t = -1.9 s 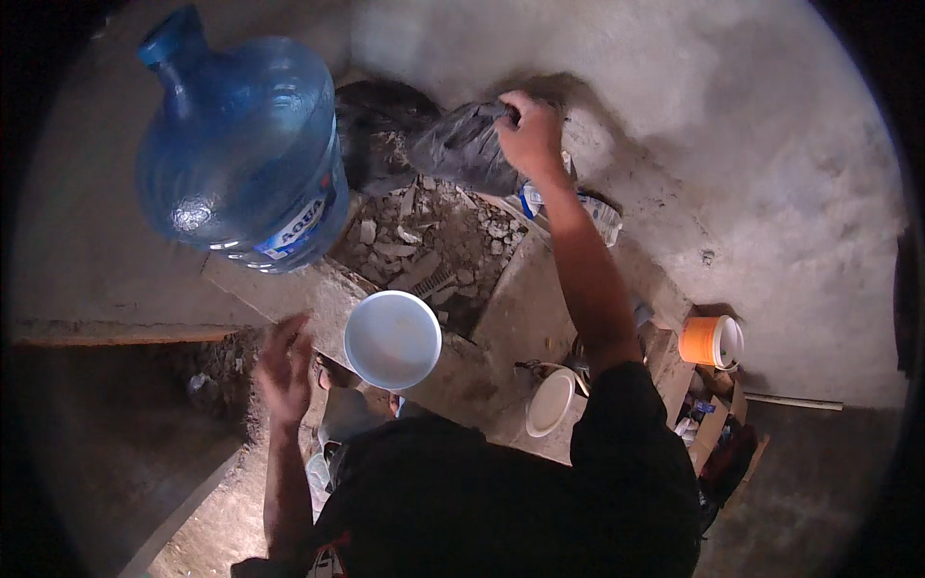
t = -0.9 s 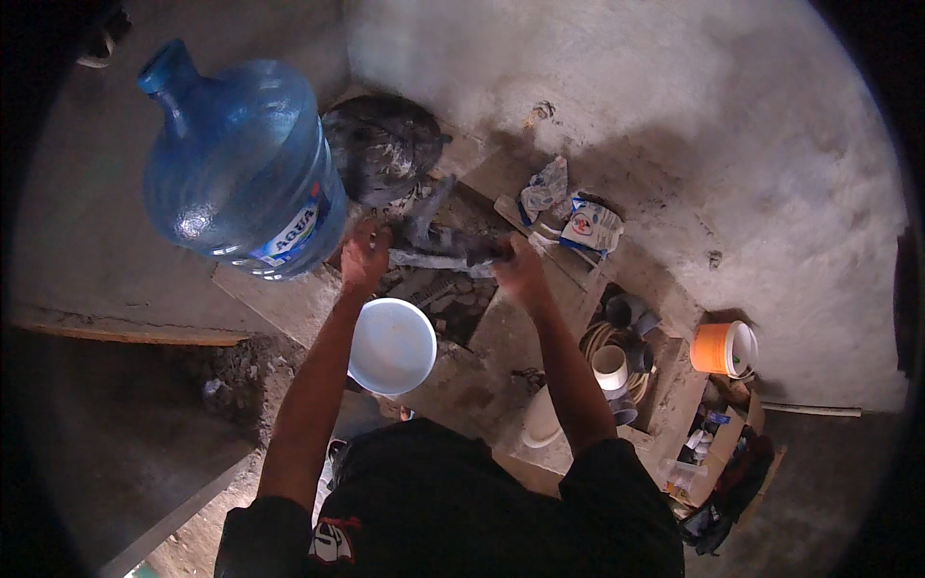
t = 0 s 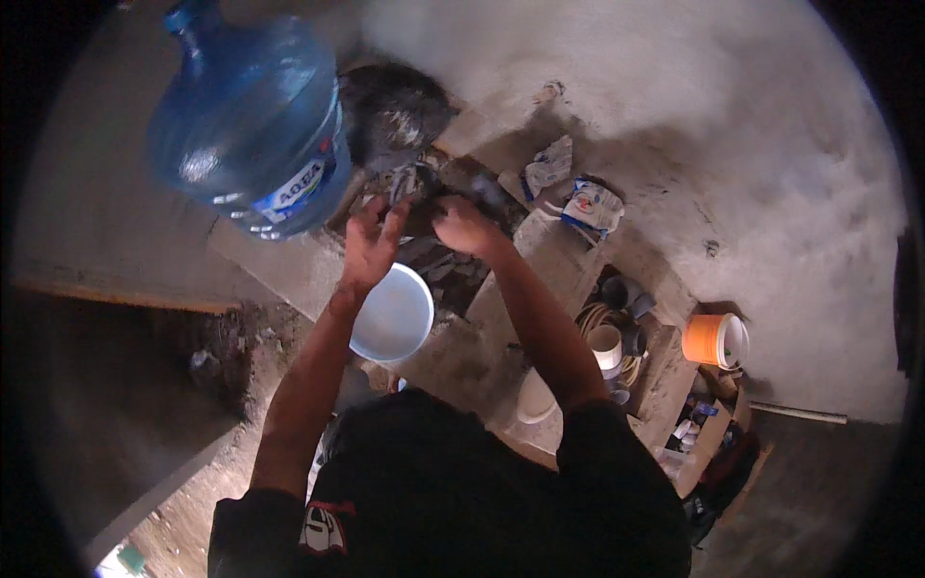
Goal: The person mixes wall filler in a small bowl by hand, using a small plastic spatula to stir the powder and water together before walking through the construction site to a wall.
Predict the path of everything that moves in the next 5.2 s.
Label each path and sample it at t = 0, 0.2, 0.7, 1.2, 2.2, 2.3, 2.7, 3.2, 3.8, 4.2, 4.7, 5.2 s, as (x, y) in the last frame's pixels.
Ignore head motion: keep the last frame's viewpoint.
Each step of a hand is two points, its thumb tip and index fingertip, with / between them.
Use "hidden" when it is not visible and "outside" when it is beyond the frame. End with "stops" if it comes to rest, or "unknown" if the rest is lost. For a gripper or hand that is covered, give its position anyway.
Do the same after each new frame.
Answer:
dusty dark gray plastic bag of filler powder: (448, 211) (435, 226) (438, 237) (434, 218) (414, 222) (414, 224) (401, 233) (389, 234) (389, 234) (389, 234) (389, 234) (442, 222)
left hand: (403, 207)/(404, 204) (391, 218)/(399, 214) (397, 218)/(402, 212) (382, 193)/(382, 189) (370, 180)/(373, 189) (371, 183)/(372, 188) (368, 198)/(373, 200) (326, 230)/(340, 232) (326, 319)/(332, 314) (326, 324)/(328, 316) (350, 330)/(335, 328) (356, 334)/(349, 324)
right hand: (429, 224)/(432, 215) (428, 231)/(436, 219) (420, 237)/(430, 224) (435, 209)/(445, 206) (426, 175)/(423, 169) (417, 189)/(415, 182) (393, 276)/(396, 262) (381, 292)/(380, 276) (392, 280)/(396, 280) (382, 295)/(385, 291) (423, 226)/(428, 218) (433, 217)/(435, 210)

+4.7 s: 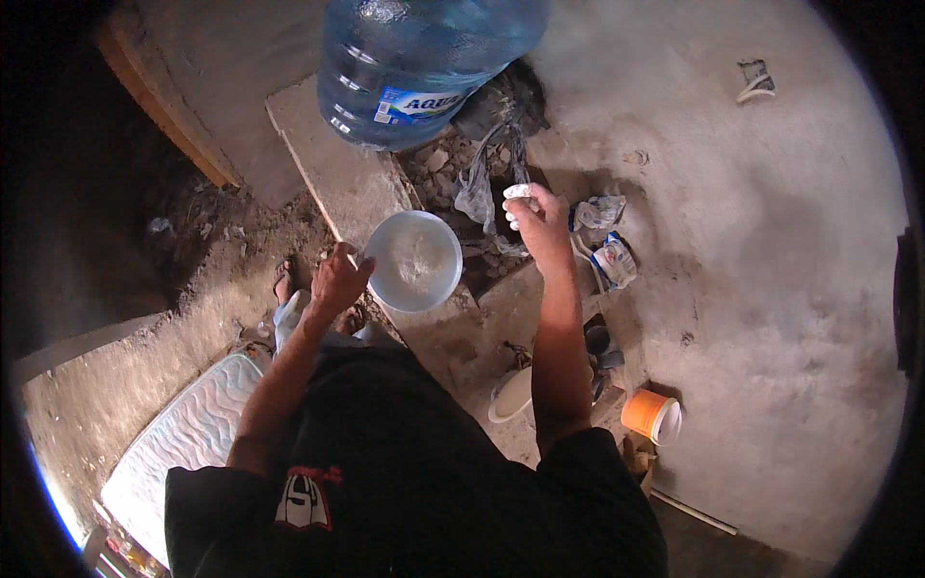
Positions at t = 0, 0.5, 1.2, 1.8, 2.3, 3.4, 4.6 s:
dusty dark gray plastic bag of filler powder: (491, 192) (497, 209) (501, 228) (499, 226) (488, 225) (488, 225) (504, 219)
left hand: (367, 262)/(349, 253) (368, 269)/(363, 256) (367, 266)/(365, 254) (353, 263)/(353, 251) (355, 264)/(353, 253) (359, 266)/(355, 255) (495, 229)/(500, 215)
right hand: (507, 203)/(509, 199) (482, 201)/(484, 195) (479, 207)/(480, 189) (507, 220)/(504, 217) (488, 228)/(489, 221) (410, 228)/(399, 212) (480, 235)/(484, 224)

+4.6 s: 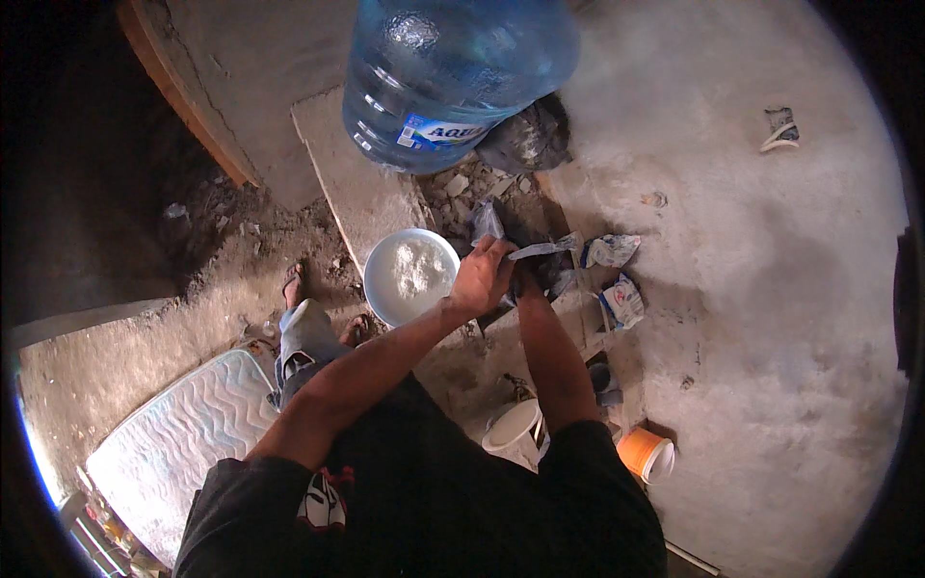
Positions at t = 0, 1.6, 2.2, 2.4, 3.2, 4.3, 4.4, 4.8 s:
dusty dark gray plastic bag of filler powder: (517, 253) (538, 258) (525, 251) stops
left hand: (508, 263)/(514, 249) (541, 256)/(544, 242) (506, 210)/(500, 203) (431, 186)/(434, 181) (333, 287)/(333, 285) stops
right hand: (493, 262)/(498, 252) (517, 243)/(520, 230) (552, 230)/(546, 220) (527, 243)/(521, 233) (409, 295)/(403, 280) (413, 261)/(401, 247) (421, 272)/(408, 258) (443, 301)/(429, 287)

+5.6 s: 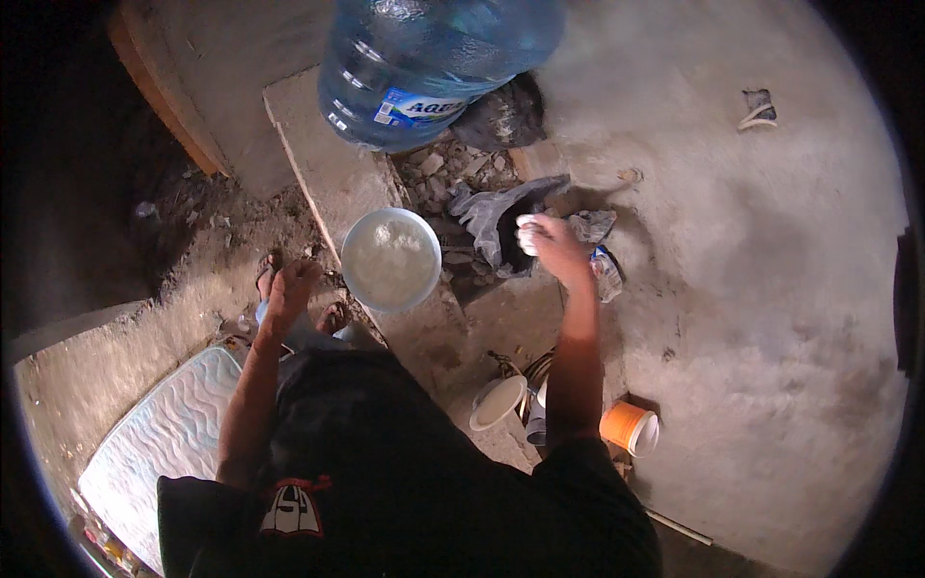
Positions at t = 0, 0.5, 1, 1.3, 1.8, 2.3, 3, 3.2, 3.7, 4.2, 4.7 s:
pale blue plastic mixing bowl: (392, 260) (392, 260) (392, 260) (392, 260) (390, 261) (389, 261) (384, 263) (383, 262) (384, 267) (382, 258) (373, 249)
left hand: (315, 271)/(316, 270) (305, 288)/(306, 285) (318, 296)/(315, 290) (342, 304)/(334, 287) (350, 289)/(342, 274) (345, 285)/(343, 269) (340, 290)/(338, 274) (338, 289)/(335, 272) (340, 291)/(338, 275) (340, 286)/(336, 270) (332, 282)/(323, 264)
right hand: (526, 232)/(521, 228) (467, 220)/(471, 214) (484, 256)/(489, 247) (480, 263)/(484, 252) (489, 230)/(496, 219) (542, 252)/(545, 248) (422, 232)/(417, 222) (412, 225)/(404, 213) (372, 229)/(367, 222) (364, 262)/(350, 255) (407, 269)/(391, 261)

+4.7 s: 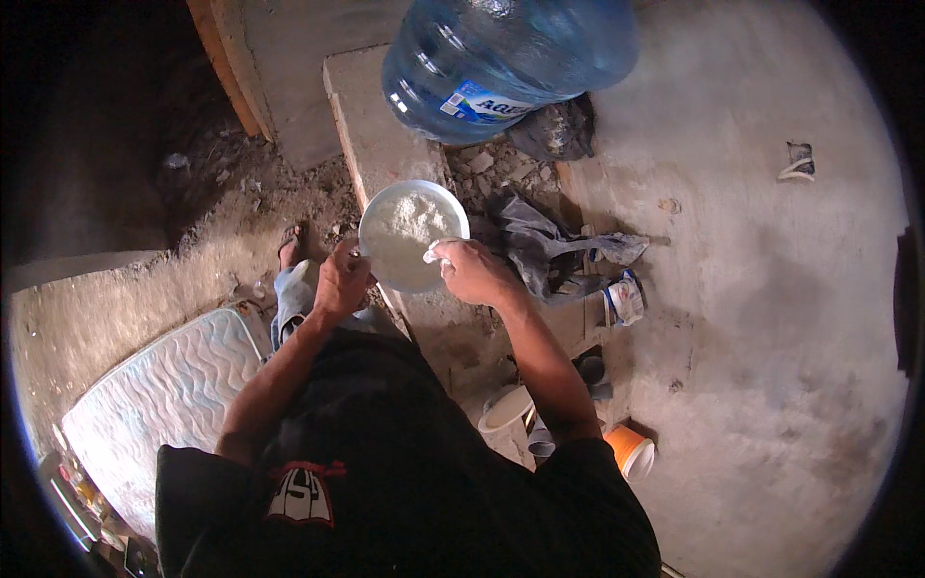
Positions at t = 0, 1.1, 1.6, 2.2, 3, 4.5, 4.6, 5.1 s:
dusty dark gray plastic bag of filler powder: (546, 249) (531, 246) (523, 243) (537, 246) (540, 238) stops
left hand: (366, 261)/(360, 242) (360, 247)/(356, 228) (354, 247)/(353, 228) (356, 246)/(355, 232) (365, 255)/(365, 238) (371, 259)/(371, 242) stops
right hand: (448, 260)/(431, 250) (510, 258)/(510, 243) (516, 261)/(507, 243) (535, 229)/(527, 226) (507, 262)/(505, 252) (430, 199)/(426, 185) (427, 200)/(423, 185) (413, 210)/(406, 198)

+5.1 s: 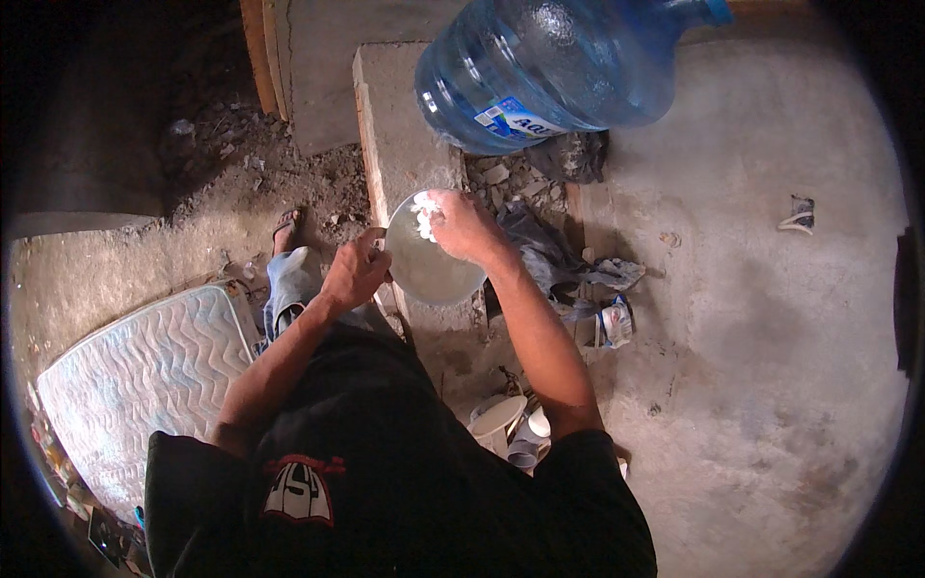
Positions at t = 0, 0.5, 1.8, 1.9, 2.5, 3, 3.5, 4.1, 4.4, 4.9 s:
pale blue plastic mixing bowl: (439, 247) (436, 242) (430, 225) (428, 224) (429, 216) (433, 217) (436, 231) (433, 236) (434, 235) (441, 236)
left hand: (386, 255)/(387, 239) (383, 254)/(382, 236) (370, 241)/(369, 223) (367, 238)/(366, 220) (365, 225)/(364, 207) (368, 224)/(366, 205) (377, 228)/(382, 211) (383, 231)/(382, 212) (376, 230)/(376, 213) (332, 203)/(336, 190)
right hand: (434, 214)/(427, 201) (442, 230)/(428, 213) (555, 293)/(554, 284) (556, 303)/(557, 294) (512, 265)/(512, 248) (516, 270)/(520, 256) (572, 306)/(572, 297) (445, 271)/(433, 258) (418, 262)/(401, 247) (418, 239)/(421, 222)

